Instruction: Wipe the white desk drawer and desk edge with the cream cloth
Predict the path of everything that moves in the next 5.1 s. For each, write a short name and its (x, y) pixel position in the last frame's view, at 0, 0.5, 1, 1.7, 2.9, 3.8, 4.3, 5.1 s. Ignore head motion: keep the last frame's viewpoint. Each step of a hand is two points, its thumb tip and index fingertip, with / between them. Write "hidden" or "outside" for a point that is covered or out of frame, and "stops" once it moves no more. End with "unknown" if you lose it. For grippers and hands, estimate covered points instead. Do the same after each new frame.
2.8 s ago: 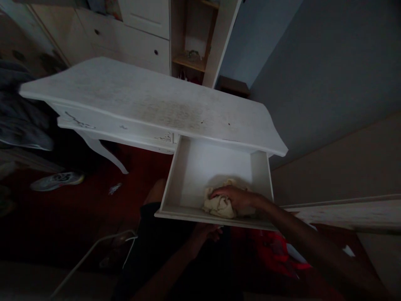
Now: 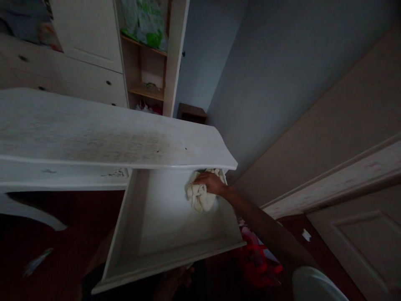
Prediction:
cream cloth: (202, 193) (188, 206) (189, 202) (172, 196) (142, 257) (212, 232) (118, 270) (217, 235)
white desk drawer: (174, 219) (174, 222) (175, 223) (184, 216) (185, 206) (174, 214) stops
right hand: (199, 187)/(192, 186) (198, 198)/(192, 181) (189, 212)/(204, 182) (177, 198)/(176, 174) (160, 266)/(140, 267) (230, 244)/(212, 221) (138, 287)/(128, 256) (230, 240)/(219, 214)

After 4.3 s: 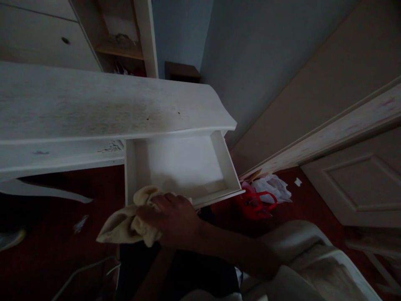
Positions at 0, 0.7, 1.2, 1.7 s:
cream cloth: (135, 220) (219, 188) (209, 155) (202, 136)
right hand: (155, 229)/(140, 210) (230, 191)/(219, 171) (215, 150)/(210, 134) (206, 131)/(202, 109)

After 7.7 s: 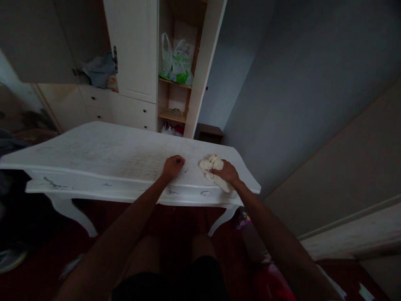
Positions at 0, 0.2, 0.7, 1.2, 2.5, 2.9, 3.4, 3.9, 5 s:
cream cloth: (211, 169) (209, 171) (221, 212) (207, 205) (214, 204) (227, 201) (179, 199) (168, 200) (226, 202)
left hand: (183, 161)/(185, 163) (183, 160)/(185, 161) (182, 158)/(184, 159) (181, 157)/(182, 158) (178, 155)/(180, 155) stops
right hand: (210, 170)/(217, 163) (209, 172)/(215, 166) (223, 210)/(226, 202) (210, 200)/(216, 193) (219, 208)/(220, 199) (229, 201)/(236, 194) (185, 202)/(187, 191) (174, 207)/(174, 194) (231, 202)/(233, 195)

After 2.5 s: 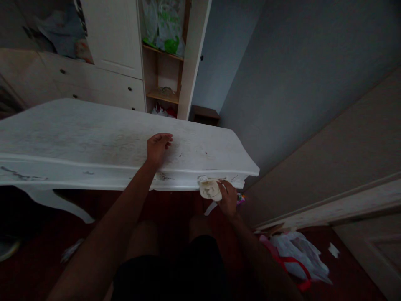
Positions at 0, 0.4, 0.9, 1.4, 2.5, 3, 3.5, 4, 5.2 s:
cream cloth: (211, 189) (225, 186) (174, 186) (161, 187) (223, 186) (189, 185) (160, 187) (186, 192) (193, 189)
right hand: (216, 192)/(217, 183) (227, 185)/(233, 178) (180, 188)/(181, 177) (168, 194)/(167, 181) (228, 186)/(231, 179) (196, 189)/(194, 178) (167, 192)/(166, 177) (191, 196)/(193, 183) (200, 192)/(197, 177)

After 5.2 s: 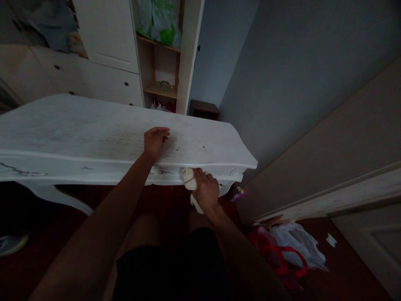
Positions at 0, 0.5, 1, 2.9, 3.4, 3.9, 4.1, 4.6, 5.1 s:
cream cloth: (190, 182) (182, 192) (222, 136) (192, 144) stops
left hand: (167, 132)/(169, 131) (168, 131)/(169, 132) (167, 131)/(168, 130) (187, 141)/(179, 131) unknown
right hand: (198, 186)/(194, 171) (185, 190)/(183, 175) (224, 134)/(227, 122) unknown

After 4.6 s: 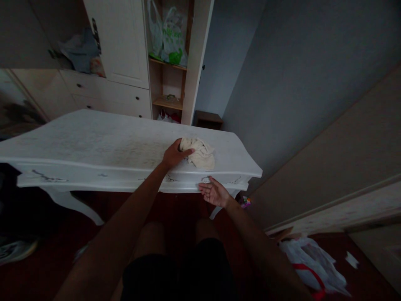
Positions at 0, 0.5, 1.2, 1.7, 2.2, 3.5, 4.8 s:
white desk drawer: (203, 181) (203, 181) (204, 182) (204, 183) (206, 188) (202, 215) (204, 216)
right hand: (209, 177)/(202, 184) (208, 177)/(202, 181) (208, 178)/(204, 183) (207, 180)/(204, 185) (210, 193)/(204, 199) (214, 254)/(205, 264) (213, 264)/(202, 274)

